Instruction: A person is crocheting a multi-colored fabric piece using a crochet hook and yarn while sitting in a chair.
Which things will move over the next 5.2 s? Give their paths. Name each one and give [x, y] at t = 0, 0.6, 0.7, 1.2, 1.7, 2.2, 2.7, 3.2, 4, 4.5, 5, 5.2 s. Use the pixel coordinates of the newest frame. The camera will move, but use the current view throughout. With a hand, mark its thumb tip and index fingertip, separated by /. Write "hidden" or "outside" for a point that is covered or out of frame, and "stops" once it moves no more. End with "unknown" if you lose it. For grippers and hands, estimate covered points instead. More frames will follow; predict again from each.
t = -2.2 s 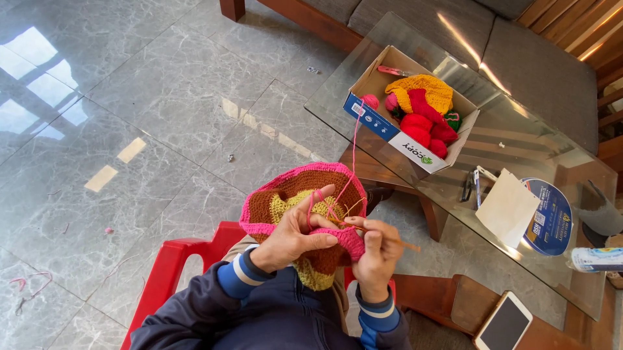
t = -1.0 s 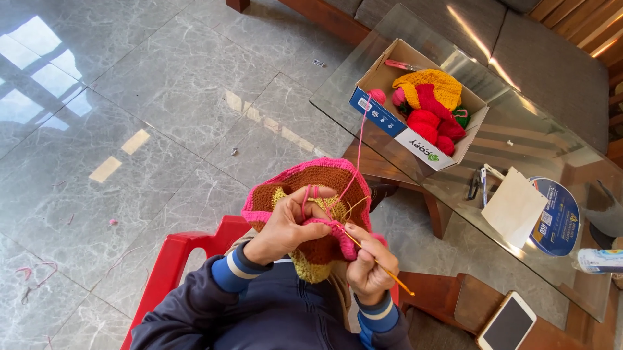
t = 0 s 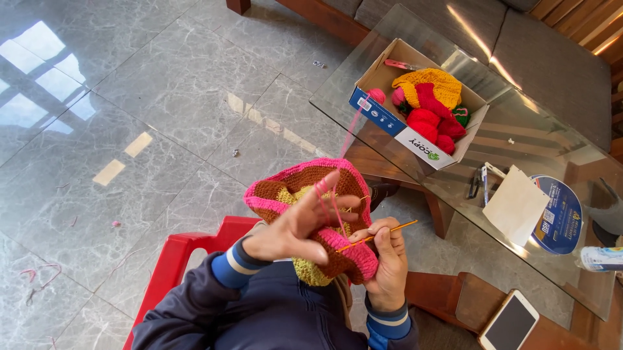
orange crochet hook: [377, 235] [372, 252] [383, 251] [376, 251] [376, 267] [384, 263] [379, 263] [389, 256] [387, 249] [381, 238] [372, 229] [374, 236]
left hand: [327, 260]/[337, 174] [343, 236]/[322, 169] [337, 233]/[328, 170] [351, 241]/[341, 187] [335, 234]/[342, 188] [332, 237]/[345, 199] [333, 236]/[345, 192] [333, 236]/[345, 197] [331, 238]/[352, 199] [329, 230]/[344, 204] [343, 233]/[344, 193] [343, 236]/[340, 187]
right hand: [385, 230]/[372, 232] [361, 243]/[358, 234] [379, 248]/[376, 238] [365, 239]/[357, 229] [368, 258]/[366, 246] [378, 257]/[375, 248] [372, 257]/[367, 245] [388, 253]/[382, 247] [386, 247]/[379, 240] [384, 236]/[371, 237] [376, 227]/[365, 224] [372, 233]/[365, 226]

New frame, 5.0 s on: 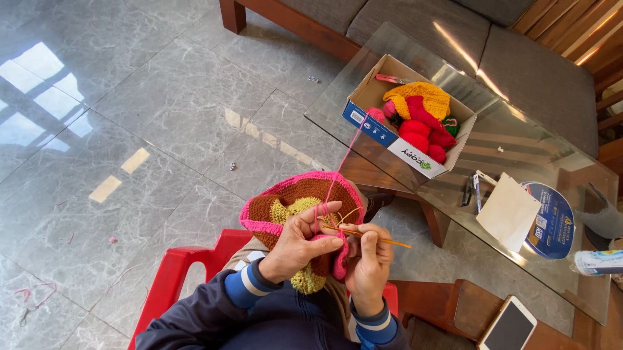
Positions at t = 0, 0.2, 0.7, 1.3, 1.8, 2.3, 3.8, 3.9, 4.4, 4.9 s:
orange crochet hook: [368, 236] [370, 243] [372, 255] [377, 260] [367, 240] [364, 237] [372, 235] [372, 237] [347, 265] [376, 248]
left hand: [340, 241]/[340, 202] [339, 244]/[335, 196] [333, 238]/[340, 206] [316, 240]/[317, 228] [339, 245]/[326, 182] [292, 213]/[313, 214] [324, 246]/[329, 205] [324, 245]/[328, 205] [324, 235]/[325, 199] [321, 234]/[327, 222]
right hand: [371, 234]/[361, 231] [368, 240]/[361, 234] [369, 254]/[365, 242] [378, 258]/[372, 250] [365, 236]/[354, 234] [362, 231]/[353, 239] [371, 231]/[359, 234] [370, 235]/[360, 236] [331, 245]/[333, 239] [373, 243]/[362, 242]

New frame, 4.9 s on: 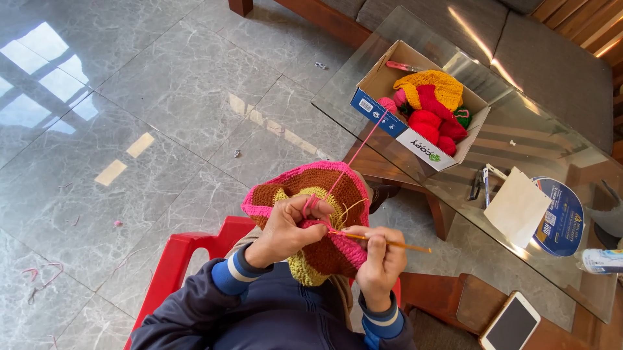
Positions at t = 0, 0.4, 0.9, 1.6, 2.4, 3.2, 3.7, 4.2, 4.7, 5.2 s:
brown, yellow and pink crocheted hat: [309, 216] [310, 216] [310, 217] [308, 213] [309, 214] [308, 215] [307, 215] [308, 215] [306, 176] [313, 209]
orange crochet hook: [382, 241] [371, 228] [381, 236] [384, 254] [371, 257] [382, 255] [385, 251] [376, 232] [328, 118] [393, 239]
left hand: [326, 225]/[332, 213] [332, 233]/[334, 215] [335, 264]/[332, 170] [334, 231]/[334, 180] [339, 240]/[347, 196] [320, 238]/[338, 218] [319, 236]/[336, 218] [334, 231]/[336, 233] [258, 135]/[262, 133] [366, 235]/[368, 237]
right hand: [379, 236]/[368, 234] [372, 222]/[362, 224] [381, 234]/[369, 233] [378, 249]/[374, 239] [361, 250]/[359, 239] [377, 252]/[370, 245] [382, 247]/[374, 245] [366, 227]/[354, 226] [360, 154]/[351, 143] [388, 243]/[377, 220]

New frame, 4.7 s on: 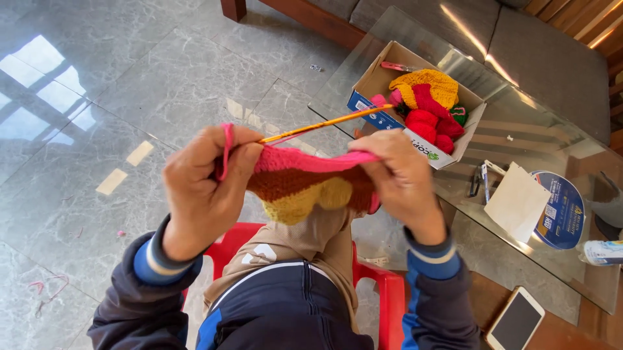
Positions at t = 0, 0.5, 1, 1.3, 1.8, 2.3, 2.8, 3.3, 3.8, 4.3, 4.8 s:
brown, yellow and pink crocheted hat: [307, 181] [315, 212] [324, 214] stops
orange crochet hook: [326, 123] [395, 238] [404, 220] [403, 223] [396, 224] [386, 221] [388, 233] [383, 246] [374, 232] [359, 237] [390, 249]
left hand: [258, 144]/[262, 141] [369, 236]/[370, 237] [339, 208]/[343, 218] [288, 190]/[300, 211] [322, 210]/[339, 207] [340, 235]/[332, 178] [340, 233]/[333, 185] [337, 226]/[330, 187] [342, 229]/[330, 185] [341, 226]/[328, 176] [335, 226]/[336, 195]
right hand: [359, 157]/[349, 147] [390, 243]/[379, 221] [378, 222]/[372, 218] [374, 227]/[371, 220] [364, 227]/[365, 221] [370, 219]/[369, 216] [363, 230]/[363, 226] [361, 234]/[361, 231] [368, 231]/[354, 223] [351, 237]/[346, 230] [386, 245]/[381, 243]

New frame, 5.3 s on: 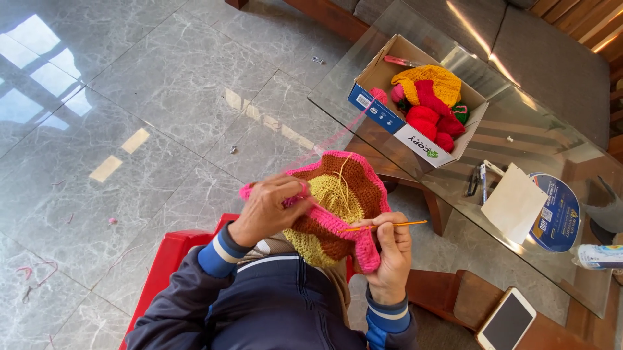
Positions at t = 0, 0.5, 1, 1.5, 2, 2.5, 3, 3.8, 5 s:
orange crochet hook: [385, 227] [375, 242] [377, 245] [380, 248] [384, 248] [392, 243] [368, 236] [380, 230] [361, 258]
left hand: [315, 199]/[303, 200] [350, 227]/[321, 160] [333, 225]/[322, 160] [329, 234]/[342, 180] [333, 236]/[342, 180] [327, 233]/[341, 190] [344, 227]/[332, 172] [335, 228]/[337, 184] [335, 221]/[338, 188]
right hand: [385, 225]/[377, 224] [367, 234]/[362, 221] [366, 237]/[362, 230] [370, 243]/[365, 234] [376, 244]/[373, 237] [388, 240]/[380, 236] [361, 233]/[356, 224] [373, 226]/[368, 220] [346, 239]/[347, 233]

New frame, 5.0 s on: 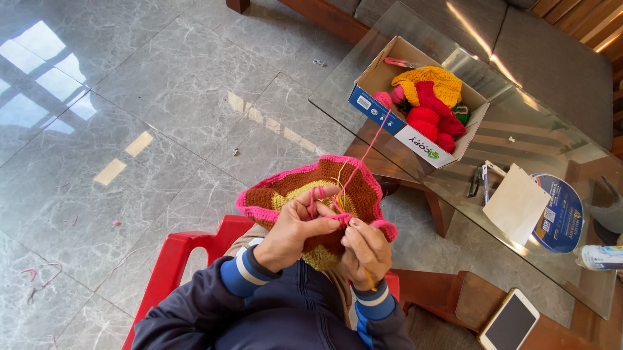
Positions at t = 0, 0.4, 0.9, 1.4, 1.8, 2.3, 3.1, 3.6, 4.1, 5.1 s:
brown, yellow and pink crocheted hat: [315, 208] [316, 210] [318, 213] [319, 223] [305, 222] [304, 224] [306, 224] [307, 225] [301, 222] [301, 223]
orange crochet hook: [362, 259] [390, 237] [376, 239] [406, 266] [376, 250] [393, 253] [377, 257] [387, 256] [382, 228] [374, 213]
bright pink yarn ball: [382, 99] [382, 99] [382, 99] [377, 88] stops
left hand: [336, 221]/[339, 189] [331, 225]/[329, 217] [318, 197]/[327, 182] [355, 294]/[346, 174] [358, 236]/[320, 170] [335, 234]/[326, 165] [335, 228]/[335, 171] [329, 237]/[347, 191] [337, 222]/[339, 186] [335, 220]/[342, 181]
right hand: [347, 239]/[348, 234] [388, 233]/[380, 232] [379, 234]/[369, 236] [416, 266]/[400, 263] [361, 238]/[362, 228] [386, 248]/[383, 240] [368, 248]/[370, 242] [385, 252]/[376, 245] [385, 224]/[376, 227] [380, 209]/[371, 210]

